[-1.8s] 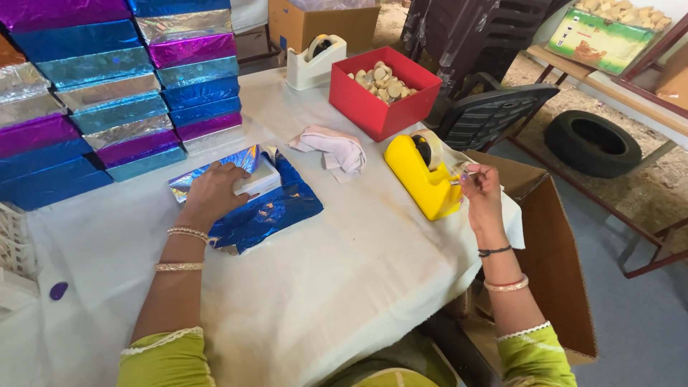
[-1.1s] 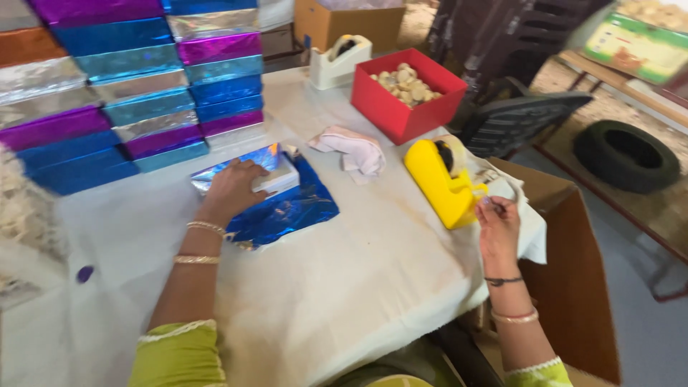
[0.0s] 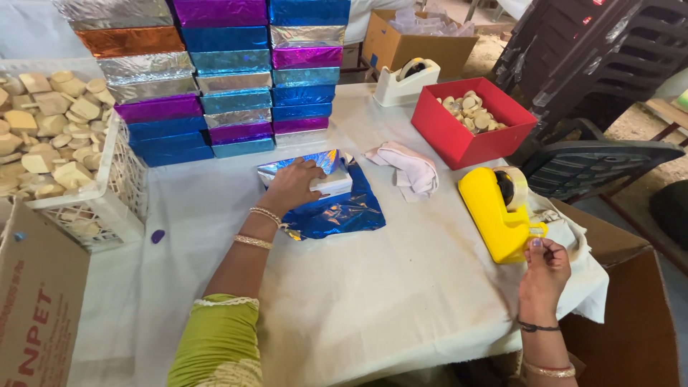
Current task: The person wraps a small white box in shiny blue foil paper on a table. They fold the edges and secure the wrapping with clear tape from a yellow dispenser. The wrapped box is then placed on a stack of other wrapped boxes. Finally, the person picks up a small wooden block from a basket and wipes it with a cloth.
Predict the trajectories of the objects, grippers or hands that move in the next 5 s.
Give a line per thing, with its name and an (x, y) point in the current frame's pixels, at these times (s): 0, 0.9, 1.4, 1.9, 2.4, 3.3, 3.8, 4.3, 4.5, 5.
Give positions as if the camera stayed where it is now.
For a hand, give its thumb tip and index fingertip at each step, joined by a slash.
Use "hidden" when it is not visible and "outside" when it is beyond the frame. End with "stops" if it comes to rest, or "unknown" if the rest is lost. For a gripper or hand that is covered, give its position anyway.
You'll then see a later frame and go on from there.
strip of clear tape: (535, 236) (536, 235) (443, 201) (324, 161) (323, 164) (323, 165) (324, 165) hidden hidden hidden
right hand: (535, 241)/(540, 242) (533, 241)/(539, 243) (442, 208)/(446, 202) (320, 155)/(322, 157) (321, 170)/(321, 166) (321, 174)/(323, 160) (322, 175)/(331, 161) (331, 171)/(333, 164) (327, 170)/(334, 161) (344, 162)/(343, 153)

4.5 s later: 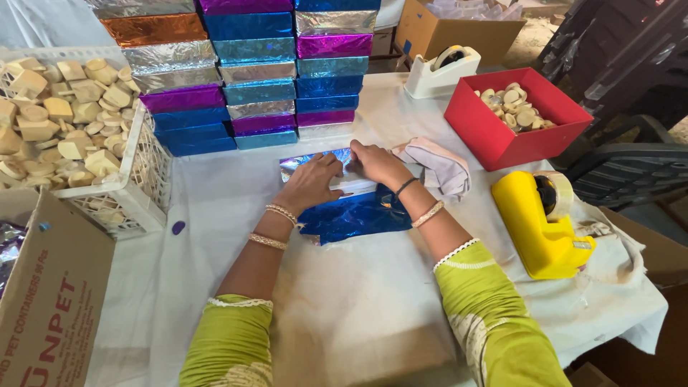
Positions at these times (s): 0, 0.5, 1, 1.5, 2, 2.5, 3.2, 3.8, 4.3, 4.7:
left hand: (342, 196)/(339, 176) (342, 196)/(342, 174) (341, 196)/(342, 176) (341, 193)/(343, 175) (341, 192)/(343, 174) (340, 192)/(343, 174) (344, 197)/(354, 171) stops
right hand: (348, 167)/(356, 157) (366, 160)/(365, 151) (356, 219)/(361, 202) (365, 214)/(364, 210) (371, 169)/(365, 153) (373, 160)/(367, 154) (380, 175)/(376, 165) (376, 179)/(376, 172) (377, 241)/(372, 212) (368, 215)/(367, 209)

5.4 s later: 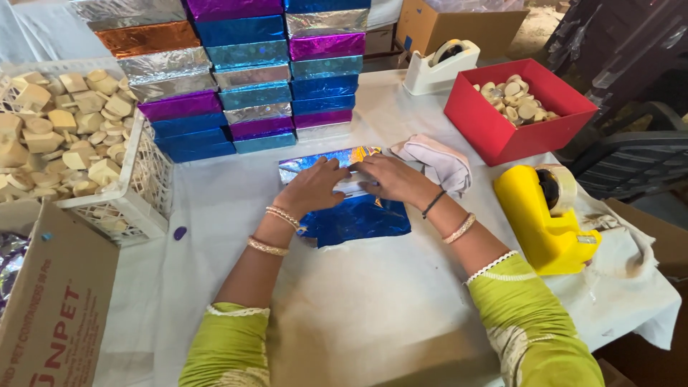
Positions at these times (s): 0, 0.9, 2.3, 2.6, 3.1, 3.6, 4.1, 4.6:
small white box: (346, 184) (342, 175) (342, 175) (340, 175) stops
shiny blue foil wrapping paper: (348, 204) (334, 176) (342, 178) (340, 177) stops
left hand: (341, 196)/(349, 176) (352, 206)/(354, 201) (333, 174)/(329, 153) (331, 175)/(323, 169) (328, 178)/(319, 171) (324, 174)/(329, 163) (331, 173)/(322, 167) (327, 169)/(328, 158)
right hand: (363, 188)/(354, 171) (358, 181)/(348, 178) (365, 176)/(365, 172) (365, 178)/(367, 173) (366, 177)/(361, 170) (363, 170)/(360, 164) (362, 169)/(358, 162) (357, 164)/(358, 163)

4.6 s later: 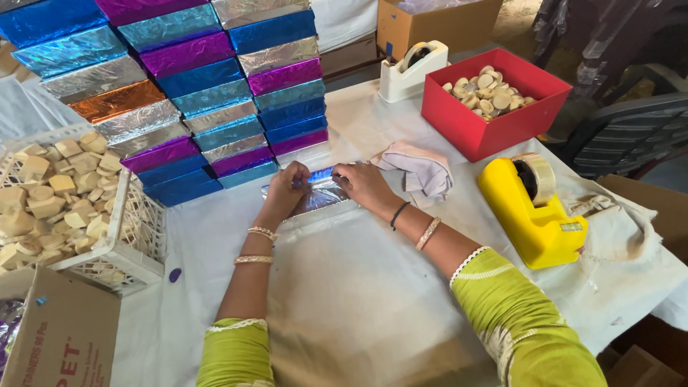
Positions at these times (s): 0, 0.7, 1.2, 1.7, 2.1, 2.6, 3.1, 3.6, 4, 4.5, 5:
small white box: (316, 192) (317, 191) (315, 191) (309, 195) (309, 193) (311, 194) (311, 193) (306, 194) stops
shiny blue foil wrapping paper: (316, 195) (318, 193) (315, 192) (307, 195) (309, 192) (313, 193) (313, 193) (308, 193) stops
left hand: (308, 187)/(307, 176) (314, 187)/(308, 182) (297, 184)/(299, 178) (337, 211)/(323, 189) (341, 214)/(324, 187) (345, 216)/(324, 184) (344, 216)/(326, 185) (343, 213)/(329, 183) (336, 217)/(324, 184) stops
right hand: (333, 180)/(335, 178) (334, 180)/(337, 176) (332, 182)/(335, 176) (331, 179)/(334, 174) (344, 173)/(345, 170) (364, 170)/(360, 164) (368, 128)/(368, 118) (559, 195)/(568, 183) (574, 209)/(567, 204) (567, 210)/(569, 207) (583, 209)/(576, 208)

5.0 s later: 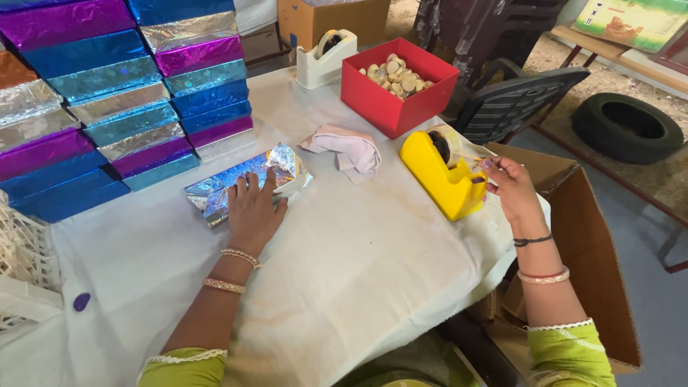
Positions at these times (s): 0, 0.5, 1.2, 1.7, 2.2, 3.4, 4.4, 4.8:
strip of clear tape: (475, 154) (478, 163) (486, 182) (487, 191) (486, 190) (268, 168) (273, 162) (268, 159)
right hand: (487, 165)/(482, 166) (487, 174)/(491, 169) (491, 187)/(493, 185) (490, 196)/(491, 197) (487, 197)/(489, 199) (266, 168)/(268, 162) (269, 163)/(268, 151) (259, 159)/(272, 147)

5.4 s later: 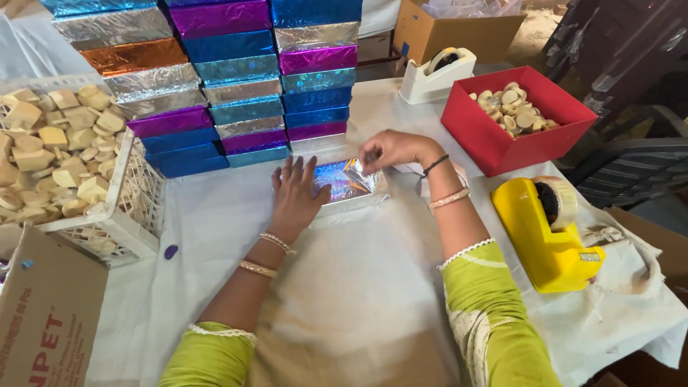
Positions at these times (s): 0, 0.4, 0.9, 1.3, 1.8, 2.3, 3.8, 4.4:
small white box: (333, 184) (332, 208) (337, 202) (335, 195) (322, 174) stops
shiny blue foil wrapping paper: (339, 183) (332, 209) (337, 205) (335, 194) (322, 172) stops
left hand: (329, 187)/(312, 156) (324, 195)/(307, 197) (334, 194)/(314, 173) (316, 181)/(287, 157) (317, 164)/(285, 132) (309, 151)/(287, 130) (314, 146)/(305, 137) (314, 145)/(305, 135)
right hand: (362, 169)/(365, 163) (363, 195)/(362, 181) (352, 182)/(360, 158) (337, 168)/(343, 136) (327, 149)/(327, 120) (322, 146)/(321, 125) (328, 138)/(342, 115) (333, 143)/(332, 122)

